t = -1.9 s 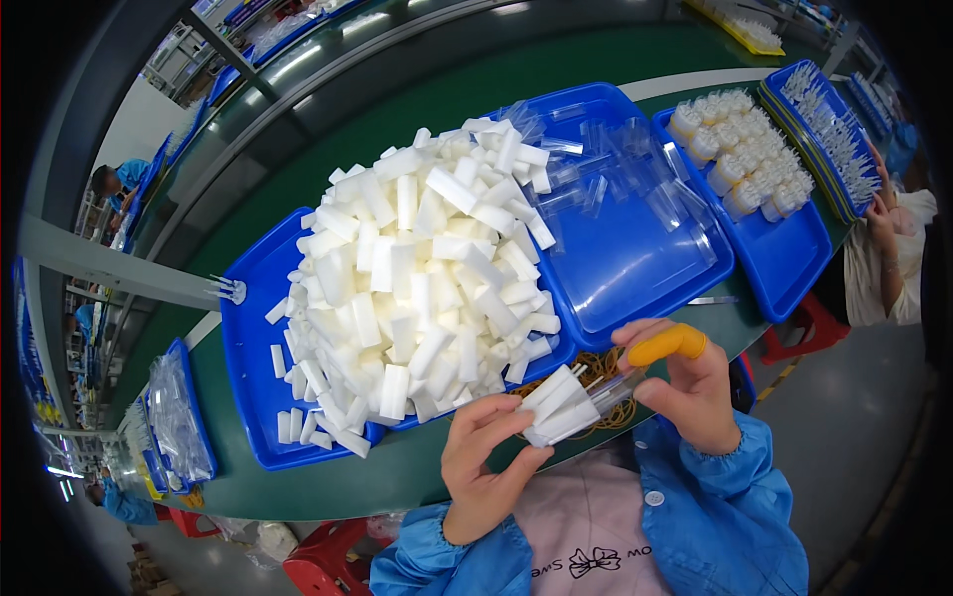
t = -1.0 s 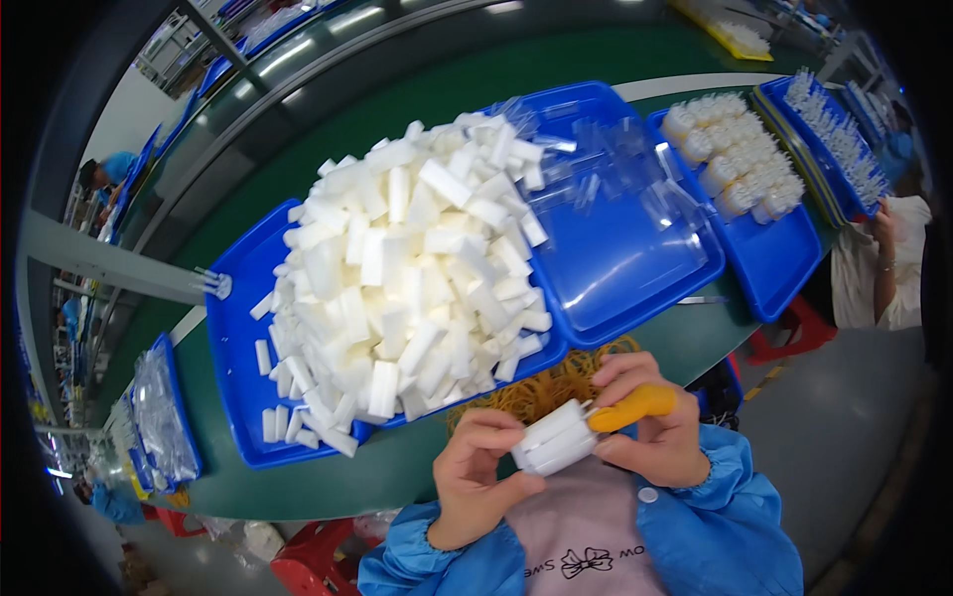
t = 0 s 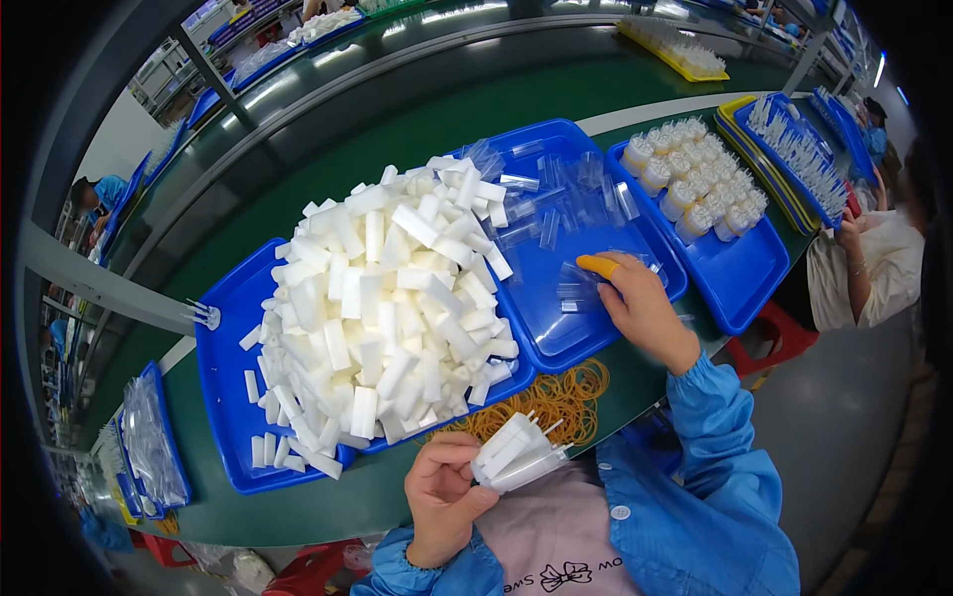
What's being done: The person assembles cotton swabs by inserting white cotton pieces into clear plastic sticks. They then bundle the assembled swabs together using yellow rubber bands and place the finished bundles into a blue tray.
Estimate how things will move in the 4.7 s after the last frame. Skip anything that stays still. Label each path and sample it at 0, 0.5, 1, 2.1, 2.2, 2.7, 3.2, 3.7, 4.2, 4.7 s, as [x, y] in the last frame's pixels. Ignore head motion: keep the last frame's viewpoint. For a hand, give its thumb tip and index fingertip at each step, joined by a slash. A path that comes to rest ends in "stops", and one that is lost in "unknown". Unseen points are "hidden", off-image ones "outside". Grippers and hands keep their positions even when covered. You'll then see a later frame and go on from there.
white cotton bundle on pronged holder: [515, 454] [518, 454] [532, 455] [542, 454] [538, 451] [525, 439] [525, 459] [535, 458] [531, 450] [527, 442]
clear plastic sleeve: hidden [567, 305] [591, 408] [588, 421] [584, 425] [577, 428] [580, 442] [550, 464] hidden hidden
clear plastic sleeve: hidden [577, 326] [577, 326] [577, 326] [577, 326] [577, 326] [577, 326] [577, 326] [582, 329] [575, 379]
left hand: [500, 494]/[471, 450] [503, 492]/[475, 451] [526, 499]/[491, 466] [535, 499]/[538, 463] [534, 498]/[537, 463] [521, 485]/[497, 449] [512, 500]/[488, 454] [523, 495]/[498, 455] unknown
right hand: [599, 293]/[588, 259] [594, 304]/[592, 277] [593, 426]/[584, 360] [585, 443]/[576, 398] [585, 440]/[577, 406] [598, 428]/[596, 401] [598, 449]/[604, 423] [568, 476]/[573, 450] [580, 331]/[583, 314] [597, 371]/[586, 340]

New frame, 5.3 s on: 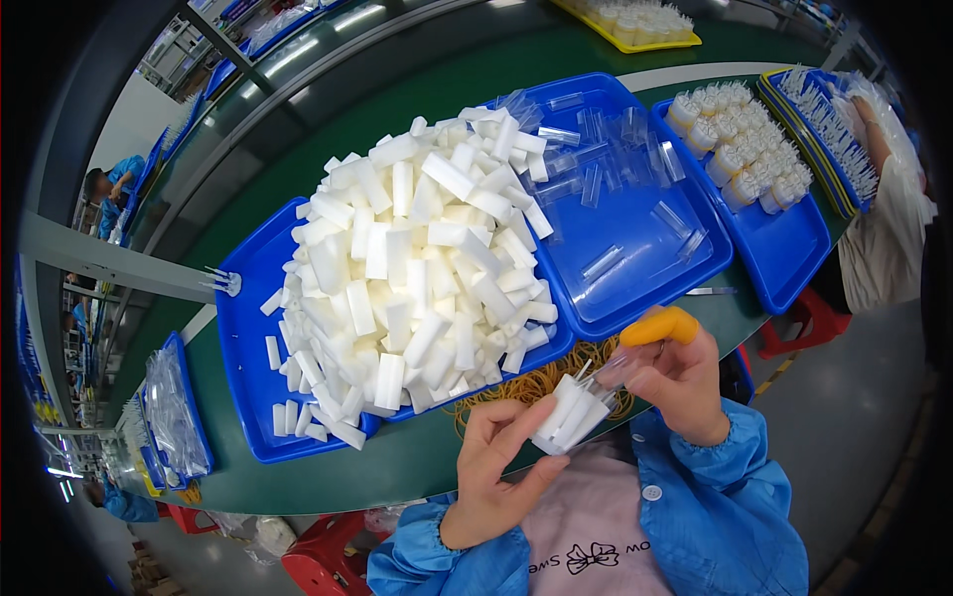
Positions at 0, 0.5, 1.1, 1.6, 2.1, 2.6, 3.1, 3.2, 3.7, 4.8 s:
white cotton bundle on pronged holder: [569, 416] [584, 434] [562, 413] [576, 424] [561, 408] [558, 407] [570, 416] [569, 415] [561, 413] [591, 447]
clear plastic sleeve: [615, 371] [631, 403] [617, 391] [595, 418] hidden hidden hidden hidden hidden hidden
clear plastic sleeve: [603, 264] [603, 264] [603, 264] [603, 264] [603, 264] [599, 290] [620, 369] [623, 365] [613, 377] [621, 413]
left hand: [569, 462]/[542, 403] [568, 478]/[567, 434] [542, 454]/[523, 399] [559, 469]/[537, 420] [543, 452]/[520, 408] [539, 449]/[517, 404] [545, 457]/[526, 412] [545, 457]/[526, 411] [551, 455]/[524, 410] [573, 480]/[571, 394]
right hand: [625, 380]/[628, 335] [634, 421]/[635, 372] [640, 386]/[644, 355] [618, 432]/[625, 407] [634, 360]/[626, 333] [623, 299]/[620, 273] [655, 379]/[643, 327] [642, 388]/[633, 328] [644, 388]/[635, 333] [646, 435]/[621, 386]

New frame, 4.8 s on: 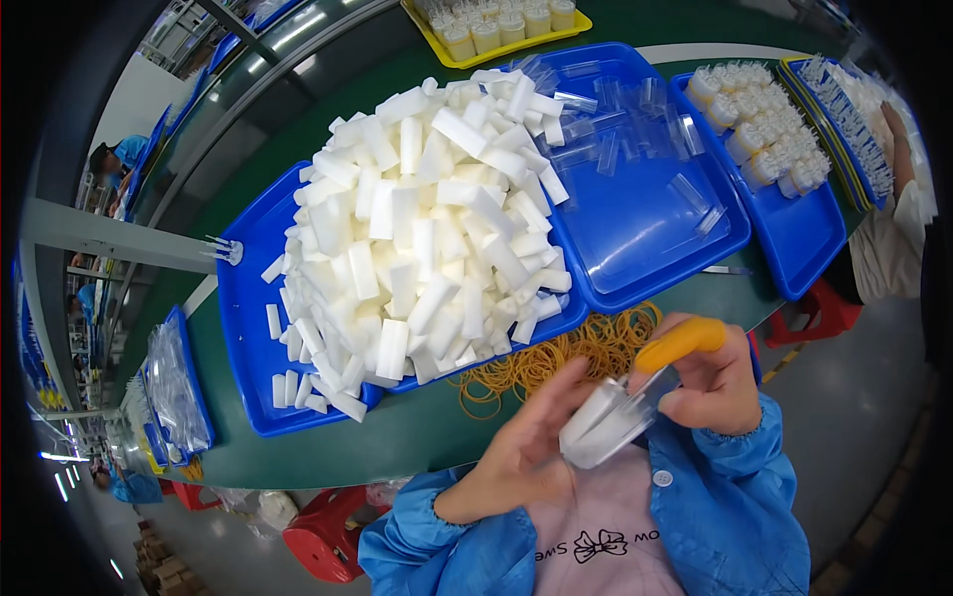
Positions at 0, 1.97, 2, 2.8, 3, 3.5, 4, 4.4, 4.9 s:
white cotton bundle on pronged holder: [605, 425] [423, 441] [424, 441] [465, 432] [465, 431] [496, 432] [516, 446] [507, 432] [527, 418]
yellow rubber band: hidden hidden hidden hidden [546, 380] [548, 411] [550, 403] [550, 413] [572, 439]
left hand: [585, 459]/[584, 367] [457, 452]/[443, 399] [458, 451]/[443, 400] [519, 436]/[488, 400] [518, 434]/[485, 398] [543, 420]/[505, 382] [553, 422]/[519, 382] [551, 416]/[513, 359] [549, 429]/[575, 346]
right hand: [662, 415]/[639, 360] [554, 386]/[553, 372] [554, 384]/[553, 372] [558, 376]/[555, 364] [557, 375]/[558, 363] [560, 403]/[565, 392] [572, 399]/[570, 389] [586, 397]/[578, 394] [639, 423]/[565, 404]

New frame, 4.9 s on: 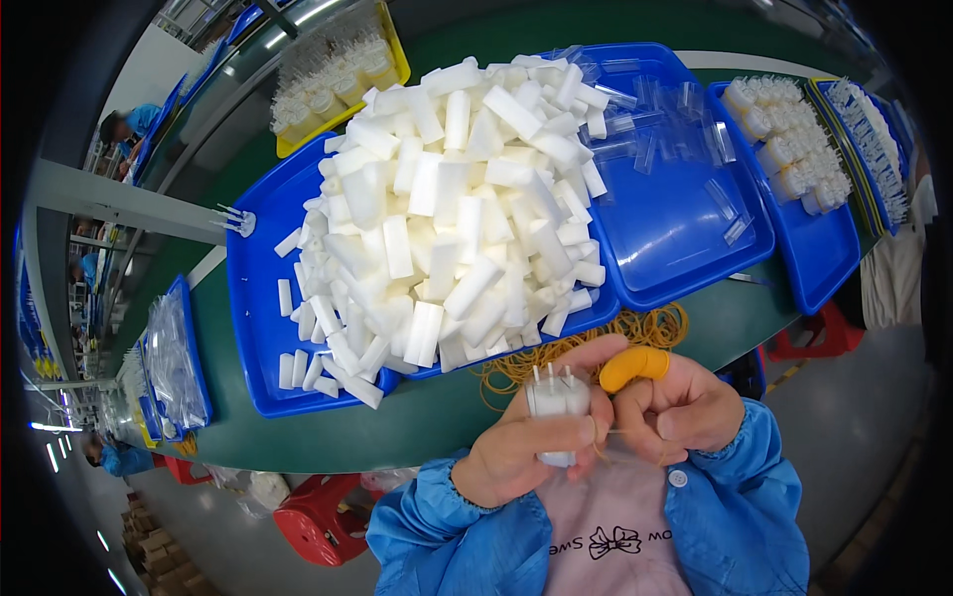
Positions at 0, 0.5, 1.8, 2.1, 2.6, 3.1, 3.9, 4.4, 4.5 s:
white cotton bundle on pronged holder: [558, 414] [513, 398] [572, 420] [553, 417] [588, 424] [582, 419] [595, 412] stops
yellow rubber band: [605, 438] [572, 409] [598, 448] [608, 455] [593, 438] [594, 430] [594, 418] stops
metal tweezers: [748, 279] [748, 279] [748, 279] [748, 279] [748, 279] [748, 279] [761, 359] [714, 321] [703, 325]
left hand: [583, 427]/[608, 343] [551, 406]/[543, 318] [612, 463]/[610, 367] [525, 411]/[575, 399] [560, 410]/[557, 332] [571, 404]/[612, 393] [599, 413]/[621, 365] [630, 435]/[620, 359] [631, 436]/[618, 359]
right hand: [676, 424]/[598, 402] [643, 449]/[620, 396] [616, 478]/[605, 449] [670, 476]/[662, 454] [595, 452]/[579, 394] [711, 359]/[721, 329] [756, 363]/[756, 343] [694, 338]/[679, 327] [684, 339]/[669, 327]

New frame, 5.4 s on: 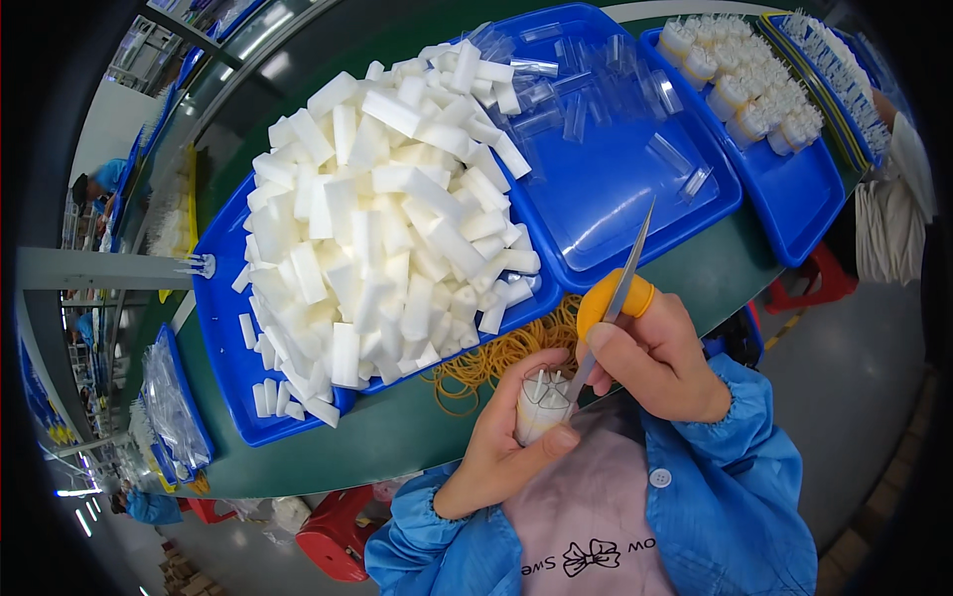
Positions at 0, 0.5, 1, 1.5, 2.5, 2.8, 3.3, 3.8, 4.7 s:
white cotton bundle on pronged holder: [542, 411] [545, 422] [557, 417] [545, 416] [535, 402] [551, 395] [559, 389] [562, 398] [572, 403]
yellow rubber band: [538, 422] [547, 430] [556, 427] [543, 425] [535, 408] [551, 402] [561, 395] [564, 401] [575, 403]
metal tweezers: [614, 305] [650, 290] [617, 308] [623, 307] [702, 261] [714, 258] stops
left hand: [579, 434]/[552, 352] [540, 433]/[565, 372] [532, 412]/[573, 370] [517, 386]/[573, 373] [498, 381]/[568, 354] [531, 389]/[574, 353] [533, 390]/[564, 340] [540, 401]/[562, 352] [548, 406]/[574, 358]
right hand: [593, 335]/[582, 331] [631, 307]/[612, 304] [599, 337]/[584, 329] [610, 324]/[594, 320] [725, 270]/[727, 251] [610, 424]/[618, 347] [567, 441]/[572, 360] [563, 442]/[565, 355] [570, 449]/[569, 360]

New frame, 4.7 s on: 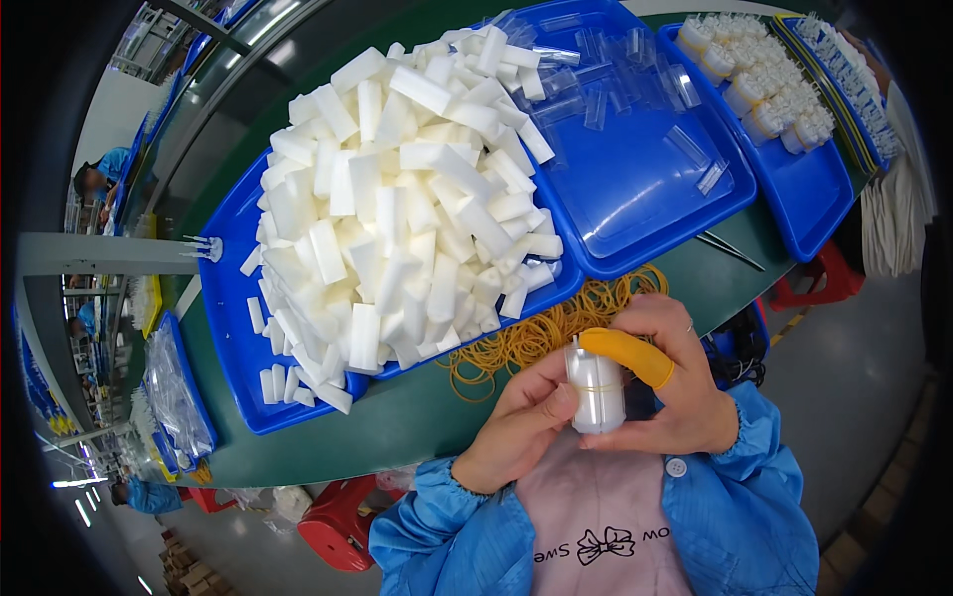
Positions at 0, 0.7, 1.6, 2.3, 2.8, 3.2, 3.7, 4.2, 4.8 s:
white cotton bundle on pronged holder: [594, 389] [590, 392] [611, 410] [607, 391] [587, 386] [571, 390] [590, 397] [806, 233] [787, 149]
yellow rubber band: [597, 389] [592, 394] [610, 415] [605, 393] [586, 389] [588, 395] [590, 401] [804, 234] [782, 151]
left hand: [571, 391]/[593, 344] [567, 388]/[588, 338] [596, 428]/[599, 374] [585, 422]/[581, 338] [588, 415]/[585, 335] [575, 387]/[576, 327] [564, 404]/[592, 335] [404, 534]/[428, 453] [227, 396]/[240, 374]
right hand: [591, 436]/[594, 345] [590, 442]/[598, 346] [638, 443]/[596, 353] [617, 433]/[635, 352] [590, 423]/[597, 358] [580, 420]/[576, 359] [601, 461]/[598, 335] [812, 263]/[817, 201] [785, 154]/[808, 130]

